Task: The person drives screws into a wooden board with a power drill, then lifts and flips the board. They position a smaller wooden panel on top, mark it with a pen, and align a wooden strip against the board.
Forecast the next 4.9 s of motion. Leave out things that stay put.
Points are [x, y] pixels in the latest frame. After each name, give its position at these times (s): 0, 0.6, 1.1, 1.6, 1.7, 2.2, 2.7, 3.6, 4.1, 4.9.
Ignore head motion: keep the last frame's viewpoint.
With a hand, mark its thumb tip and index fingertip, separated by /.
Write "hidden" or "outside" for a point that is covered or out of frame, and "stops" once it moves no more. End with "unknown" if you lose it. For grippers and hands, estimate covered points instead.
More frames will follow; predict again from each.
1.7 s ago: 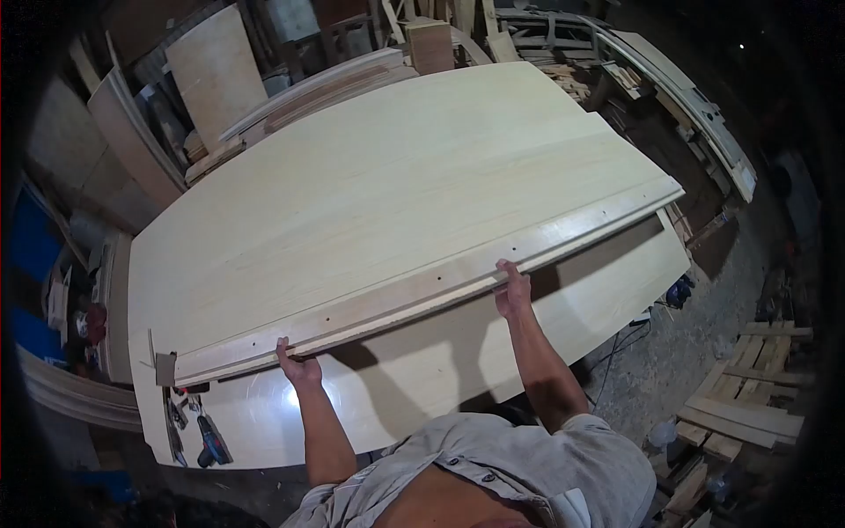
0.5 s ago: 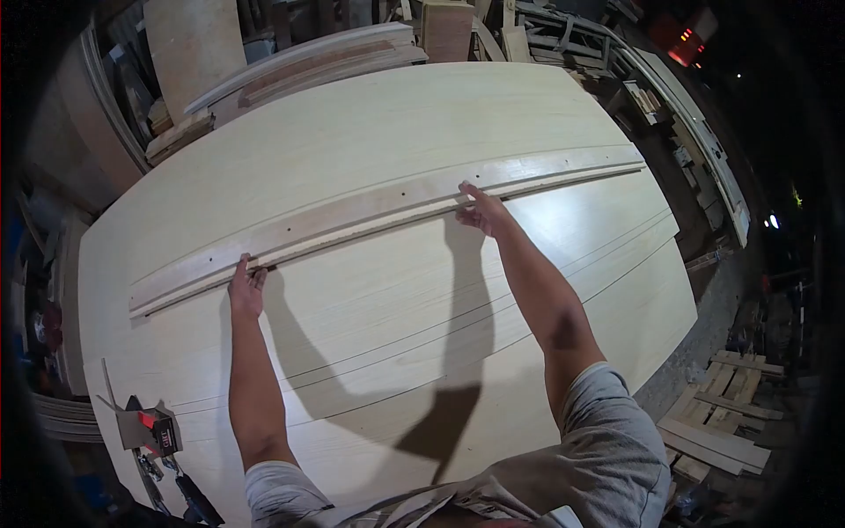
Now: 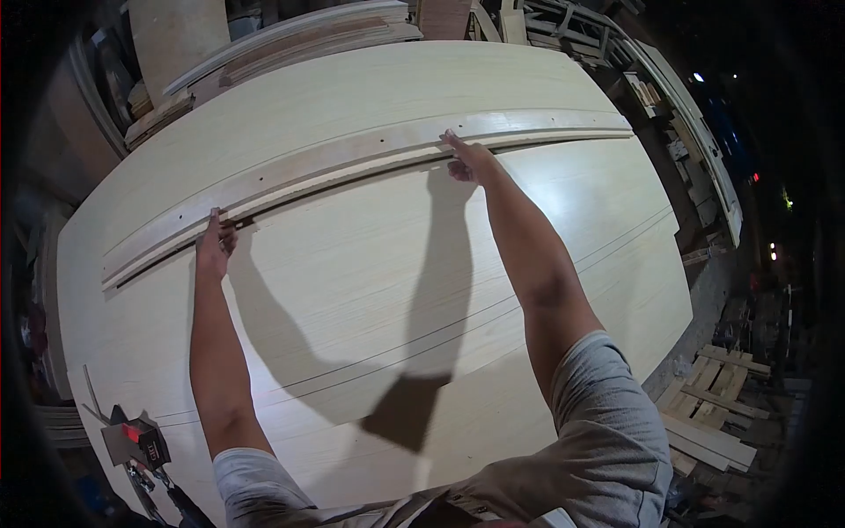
long wooden guide strip: [357, 156] [203, 153] stops
large pale plywood sheet: [376, 251] [376, 251] [412, 206] [414, 218] [422, 214] [457, 183] [477, 209] [430, 228] [433, 242] [249, 278]
left hand: [214, 209]/[225, 222] [351, 181]/[343, 162] [377, 178]/[356, 161] [414, 196]/[396, 180] [426, 187]/[409, 170] [475, 148]/[451, 132] [512, 199]/[493, 179] [415, 236]/[402, 223] [412, 256]/[399, 238] [584, 383]/[582, 371]
right hand: [448, 129]/[440, 141] [451, 179]/[471, 188] [600, 251]/[600, 267] [588, 351]/[585, 363] [596, 358]/[594, 370] [604, 413]/[597, 422] [599, 365]/[588, 370] [598, 336]/[594, 344] [582, 340]/[577, 342] [580, 343]/[575, 344]

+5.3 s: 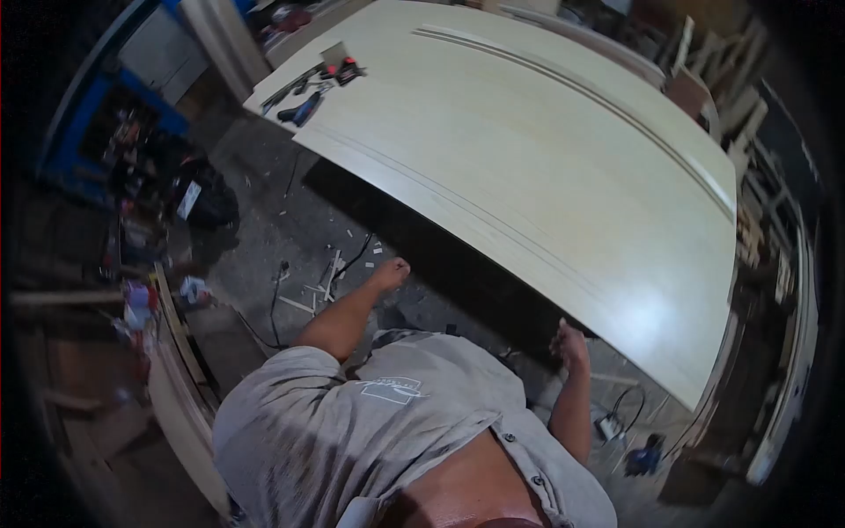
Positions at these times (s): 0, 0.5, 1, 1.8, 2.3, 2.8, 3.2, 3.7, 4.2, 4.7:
small plywood panel: [291, 73] [291, 73] [291, 73] [291, 73] [286, 77] [254, 61] [302, 85] [325, 97] stops
blue and white pen: hidden hidden hidden hidden [256, 56] [284, 62] [298, 39] [312, 55] stops
left hand: [409, 270]/[408, 271] [317, 266]/[320, 266] [280, 186]/[285, 187] [257, 107]/[259, 108] [263, 87]/[266, 92] [232, 78]/[237, 75] [257, 106]/[255, 90] [283, 128]/[280, 108] [288, 138]/[292, 129] [290, 141]/[293, 134]
right hand: [569, 314]/[564, 327] [408, 178]/[409, 186] [344, 58]/[343, 55] [209, 56]/[203, 42] [254, 61]/[261, 51] [282, 60]/[291, 58] [287, 39]/[303, 48] [307, 65]/[312, 65] [304, 62]/[317, 55] [300, 64]/[315, 57]

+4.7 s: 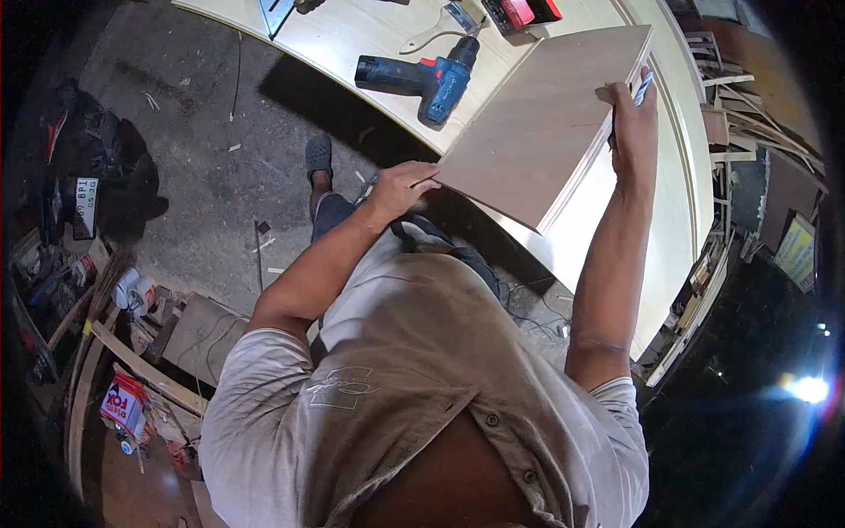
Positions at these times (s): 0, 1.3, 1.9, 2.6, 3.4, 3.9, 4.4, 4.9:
right hand: [611, 88]/[626, 78] [617, 83]/[625, 73] [611, 74]/[623, 65] [615, 79]/[621, 69] [613, 78]/[634, 67] [620, 84]/[635, 73] [619, 87]/[641, 78] [622, 84]/[643, 75]

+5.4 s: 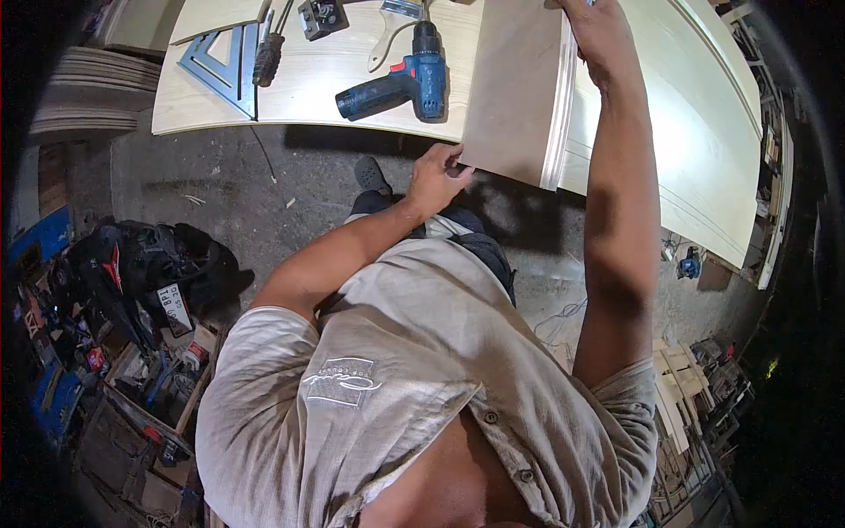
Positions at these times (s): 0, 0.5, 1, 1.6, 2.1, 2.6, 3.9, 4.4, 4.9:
small plywood panel: [518, 82] [519, 81] [528, 81] [556, 81] [562, 93] [556, 94] [553, 92] [539, 83] [582, 79]
blue and white pen: hidden hidden hidden hidden [520, 159] [503, 157] [508, 151] [582, 235] [622, 303]
left hand: [470, 171]/[462, 148] [485, 181]/[461, 121] [494, 72]/[480, 49] [575, 107]/[538, 42] [577, 108]/[544, 44] [567, 104]/[539, 46] [564, 103]/[530, 46] [572, 57]/[540, 8] [582, 22]/outside
right hand: outside outside outside [630, 43]/[607, 28] [519, 154]/[518, 144] [500, 151]/[504, 146] [502, 145]/[506, 147] [583, 233]/[578, 230] [623, 303]/[623, 297]

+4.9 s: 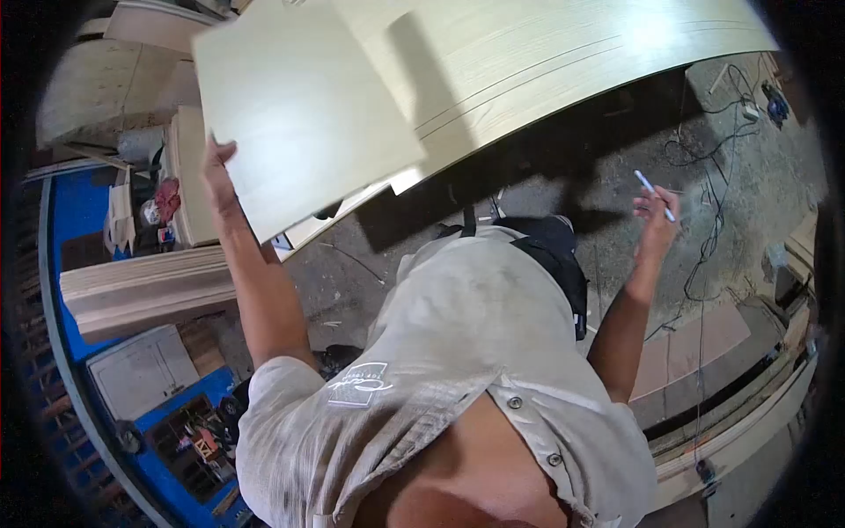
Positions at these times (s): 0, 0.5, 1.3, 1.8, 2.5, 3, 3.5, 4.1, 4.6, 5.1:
small plywood panel: [304, 116] outside hidden hidden hidden hidden hidden hidden hidden hidden
blue and white pen: [655, 195] [772, 223] hidden hidden hidden hidden hidden hidden hidden hidden
right hand: [654, 193]/[653, 186] [786, 220]/[770, 212] unknown

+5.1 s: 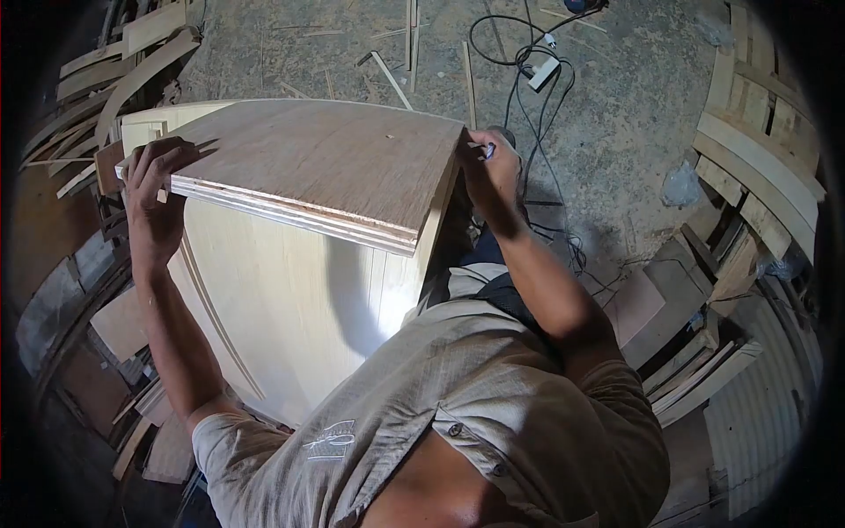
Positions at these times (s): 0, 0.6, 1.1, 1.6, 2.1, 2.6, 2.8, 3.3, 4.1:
small plywood panel: [317, 165] [310, 157] [308, 156] [306, 159] [307, 156] [306, 158] [306, 159] [325, 147] [322, 143]
blue and white pen: [482, 149] [473, 136] [470, 135] [468, 135] [469, 134] [470, 135] [479, 142] [507, 170] [399, 147]
left hand: [182, 182]/[188, 147] [182, 172]/[187, 143] [183, 172]/[188, 145] [185, 174]/[188, 146] [177, 179]/[185, 146] [180, 180]/[187, 147] [179, 171]/[185, 143] [197, 166]/[184, 143] [196, 166]/[183, 141]
right hand: [460, 144]/[463, 136] [458, 139]/[458, 122] [456, 139]/[450, 120] [458, 144]/[445, 121] [455, 137]/[444, 121] [459, 141]/[450, 120] [455, 142]/[463, 123] [482, 157]/[470, 164] [408, 169]/[401, 160]

